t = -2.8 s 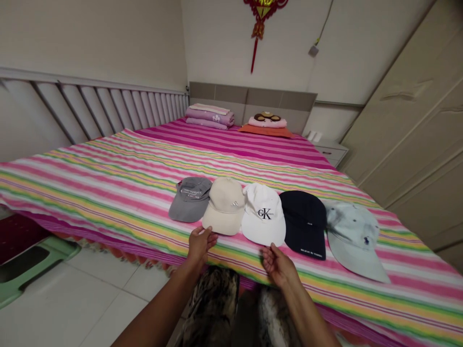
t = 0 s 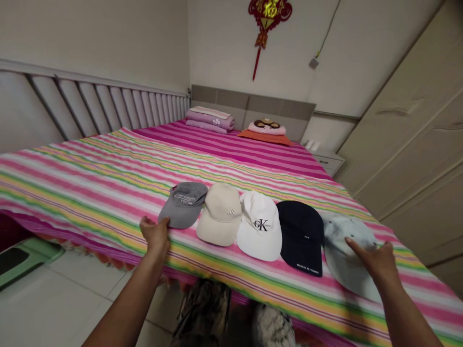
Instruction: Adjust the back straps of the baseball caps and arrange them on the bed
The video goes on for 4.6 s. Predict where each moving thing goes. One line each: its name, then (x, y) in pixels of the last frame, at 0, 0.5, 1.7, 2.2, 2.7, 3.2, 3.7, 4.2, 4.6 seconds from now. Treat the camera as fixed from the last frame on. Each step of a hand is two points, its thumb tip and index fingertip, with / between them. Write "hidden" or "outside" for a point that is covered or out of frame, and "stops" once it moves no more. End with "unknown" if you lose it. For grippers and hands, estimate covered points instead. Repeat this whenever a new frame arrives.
white CK baseball cap: (259, 226) (259, 226) (259, 226) (259, 226) (259, 226) (259, 226) (242, 232) (274, 220) (277, 231)
pale blue baseball cap: (350, 249) hidden (297, 221) (277, 235) (221, 206) (220, 207) (222, 209) (205, 168) (187, 200)
navy baseball cap: (300, 235) (300, 235) (251, 211) (260, 195) (215, 156) (183, 200) (171, 187) stops
beige baseball cap: (220, 214) (221, 215) (221, 214) (238, 206) (187, 198) hidden hidden hidden hidden
left hand: (170, 216)/(162, 214) (221, 204)/(212, 191) (229, 205)/(211, 191) (241, 190)/(229, 172) (186, 163)/(179, 160) (180, 190)/(175, 181) (223, 206)/(222, 207) (190, 161)/(192, 161) (226, 200)/(233, 207)

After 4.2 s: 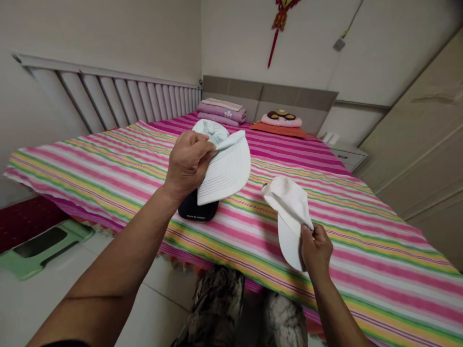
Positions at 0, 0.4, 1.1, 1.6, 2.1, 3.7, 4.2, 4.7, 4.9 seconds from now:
white CK baseball cap: (291, 214) (295, 225) (309, 344) (297, 345) outside (272, 282) (272, 271) (353, 235) (397, 225)
pale blue baseball cap: (223, 160) (203, 191) stops
left hand: (212, 152)/(214, 152) (246, 191)/(251, 199) (291, 293)/(324, 279) (279, 291)/(306, 280) (292, 290)/(288, 289) unknown
right hand: (304, 226)/(303, 228) (304, 247)/(301, 248) (308, 262)/(298, 258) (311, 268)/(305, 266) (299, 288)/(300, 298) (313, 262)/(291, 262) (298, 304)/(289, 293) (366, 268)/(360, 261) (389, 258)/(385, 254)

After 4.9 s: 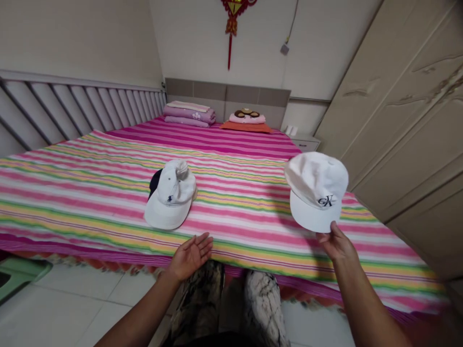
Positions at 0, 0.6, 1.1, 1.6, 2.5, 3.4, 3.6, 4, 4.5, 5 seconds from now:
white CK baseball cap: (317, 190) (309, 216) stops
pale blue baseball cap: (171, 194) (171, 194) (177, 190) (236, 253) (238, 308) (237, 324) (236, 324) (234, 322) (235, 316) (236, 314)
left hand: (199, 238)/(207, 234) (166, 230)/(165, 230) (173, 221)/(168, 214) (208, 281)/(221, 264) (222, 263)/(234, 255) (242, 274)/(246, 275) (242, 275)/(246, 277) (242, 269)/(241, 273) (241, 266)/(245, 265) (244, 268)/(243, 261)
right hand: (327, 219)/(324, 216) (311, 255)/(314, 257) (254, 262)/(253, 265) (250, 235)/(245, 228) (282, 267)/(263, 268) (267, 278)/(264, 289) (266, 276)/(263, 287) (262, 275)/(262, 286) (257, 271)/(262, 286) (252, 265)/(255, 276)

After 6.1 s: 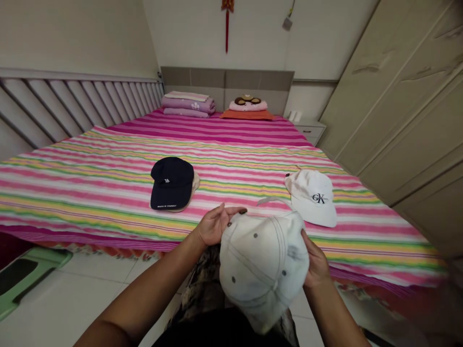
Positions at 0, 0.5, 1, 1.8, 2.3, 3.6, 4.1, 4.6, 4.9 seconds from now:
pale blue baseball cap: (263, 266) (252, 249) (266, 222) (314, 190) (310, 195) stops
navy baseball cap: (171, 182) (171, 182) (171, 182) (171, 182) (171, 182) (244, 223) (236, 252) (243, 284) (246, 284)
right hand: (295, 230)/(288, 227) (289, 212)/(272, 217) (298, 248)/(292, 242) (329, 206)/(330, 209) (300, 236)/(302, 238) (274, 212)/(263, 199) (286, 258)/(260, 245) (269, 246)/(267, 249) (275, 240)/(274, 243)

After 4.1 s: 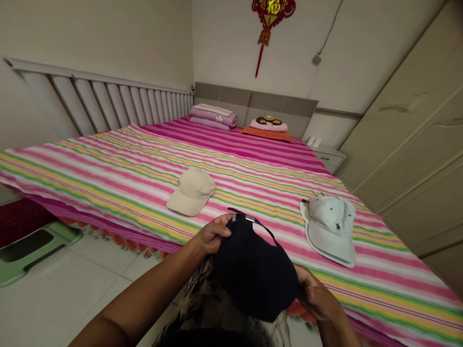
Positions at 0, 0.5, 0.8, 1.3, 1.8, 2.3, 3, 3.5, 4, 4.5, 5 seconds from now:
navy baseball cap: (255, 268) (263, 303) (266, 304) (249, 268) (248, 256) (310, 216) (334, 217) stops
beige baseball cap: (192, 190) (192, 190) (192, 190) (192, 190) (192, 190) (192, 190) (192, 190) (192, 190) (192, 191) (198, 176) (253, 234)
left hand: (231, 236)/(241, 225) (259, 256)/(262, 253) (261, 254)/(254, 256) (239, 202)/(241, 222) (226, 199)/(228, 207) (223, 221)/(225, 219) (211, 234)/(214, 230) (182, 216)/(183, 216) (180, 207)/(178, 210) (188, 201)/(185, 199) (228, 276)/(233, 266)
right hand: (305, 287)/(274, 268) (287, 270)/(283, 273) (293, 266)/(290, 268) (291, 283)/(270, 284) (272, 285)/(264, 271) (338, 245)/(333, 233) (349, 236)/(348, 243) (285, 264)/(285, 273) (265, 268)/(267, 278) (254, 273)/(258, 289) (288, 243)/(277, 223)

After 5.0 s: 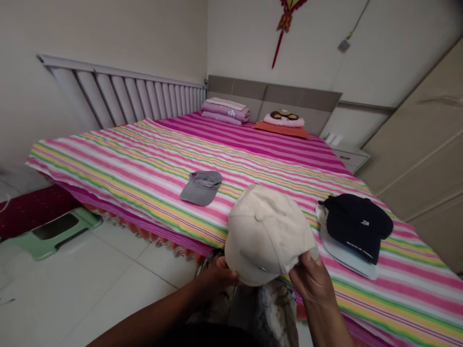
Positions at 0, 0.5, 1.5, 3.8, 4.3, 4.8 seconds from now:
beige baseball cap: (266, 234) (264, 279) (271, 315) (265, 240) (391, 192) (360, 220)
left hand: (238, 275)/(243, 264) (238, 242)/(244, 227) (264, 270)/(267, 263) (234, 211)/(245, 212) (238, 240)/(249, 242) (232, 233)/(241, 231)
right hand: (306, 248)/(293, 225) (313, 303)/(289, 277) (307, 282)/(303, 291) (301, 276)/(292, 260) (391, 225)/(397, 219) (350, 246)/(358, 248)

